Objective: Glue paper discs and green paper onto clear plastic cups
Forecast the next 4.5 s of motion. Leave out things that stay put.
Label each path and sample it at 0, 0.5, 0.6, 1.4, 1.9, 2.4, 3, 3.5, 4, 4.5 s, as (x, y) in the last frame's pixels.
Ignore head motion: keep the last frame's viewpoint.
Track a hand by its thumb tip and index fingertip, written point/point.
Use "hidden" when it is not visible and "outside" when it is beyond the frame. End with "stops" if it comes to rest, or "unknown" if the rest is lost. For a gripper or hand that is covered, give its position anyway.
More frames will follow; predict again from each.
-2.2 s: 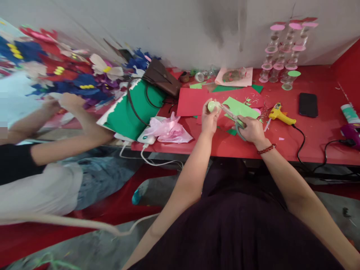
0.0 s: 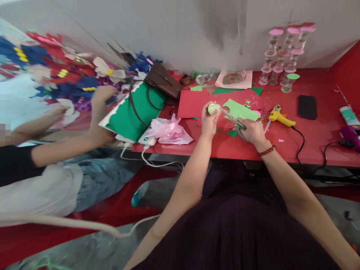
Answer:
left hand: (219, 108)/(212, 103) (218, 108)/(213, 101) (218, 108)/(214, 101) (217, 108)/(215, 103) (217, 109)/(214, 101) (218, 110)/(215, 100) (210, 103)/(215, 101) (208, 104)/(213, 101) stops

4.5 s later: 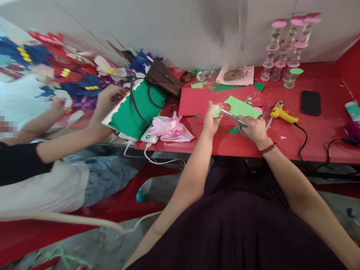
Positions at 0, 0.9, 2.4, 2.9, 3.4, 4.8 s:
left hand: (208, 99)/(217, 100) (209, 100)/(214, 96) (209, 99)/(219, 108) (211, 104)/(219, 100) (210, 102)/(218, 103) (213, 100)/(222, 99)
right hand: (240, 125)/(238, 117) (239, 124)/(238, 115) (241, 124)/(238, 116) (240, 125)/(237, 117) (239, 123)/(239, 115) (243, 121)/(244, 112)

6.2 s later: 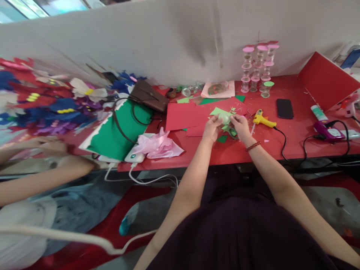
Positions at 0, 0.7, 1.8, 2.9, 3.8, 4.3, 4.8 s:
right hand: (228, 115)/(229, 121) (230, 120)/(228, 123) (230, 118)/(230, 124) (227, 120)/(229, 125) (230, 118)/(232, 127) (226, 122)/(229, 125) (225, 123)/(228, 125)

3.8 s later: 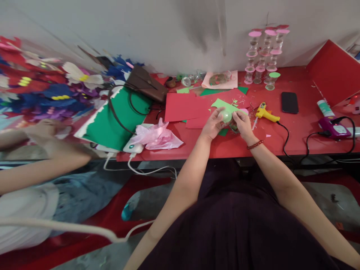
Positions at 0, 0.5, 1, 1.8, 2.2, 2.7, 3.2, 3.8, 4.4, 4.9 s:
right hand: (231, 111)/(233, 120) (227, 115)/(230, 118) (226, 116)/(229, 118) (230, 113)/(230, 119) (232, 112)/(232, 117) (231, 114)/(228, 118) (232, 115)/(230, 118) (232, 115)/(230, 118) (228, 118)/(227, 114) (265, 120)/(267, 111)

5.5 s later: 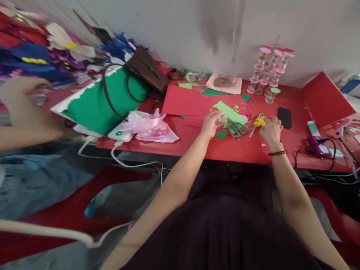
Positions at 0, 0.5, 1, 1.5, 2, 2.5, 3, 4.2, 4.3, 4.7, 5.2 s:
clear plastic cup with green paper disc: (222, 119) (226, 118) (227, 110) (229, 107) (229, 110) (224, 116) (223, 116) (222, 116) (222, 116) (222, 116) (219, 113)
left hand: (223, 111)/(221, 112) (233, 123)/(228, 112) (232, 115)/(229, 104) (235, 113)/(234, 102) (232, 114)/(232, 102) (230, 121)/(227, 107) (229, 120)/(225, 106) (227, 120)/(222, 104) (228, 120)/(222, 104) (227, 119)/(223, 105) (225, 116)/(217, 99)
right hand: (264, 127)/(262, 119) (230, 118)/(227, 119) (232, 112)/(228, 111) (234, 109)/(235, 111) (228, 113)/(228, 111) (227, 116)/(227, 120) (227, 117)/(227, 120) (227, 118)/(226, 121) (227, 118)/(226, 121) (227, 118)/(225, 122) (231, 117)/(229, 119)

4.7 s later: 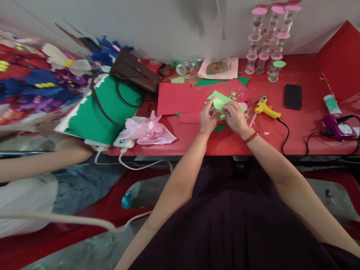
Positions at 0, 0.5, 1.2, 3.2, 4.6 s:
clear plastic cup with green paper disc: (217, 107) (213, 105) (215, 107) (220, 106) (225, 111)
left hand: (222, 111)/(217, 95) (220, 108)/(209, 89) (219, 109)/(215, 97) (216, 103)/(217, 95) (226, 110)/(226, 104)
right hand: (223, 109)/(221, 113) (227, 107)/(226, 110) (224, 107)/(221, 106) (222, 108)/(219, 100) (230, 105)/(228, 110)

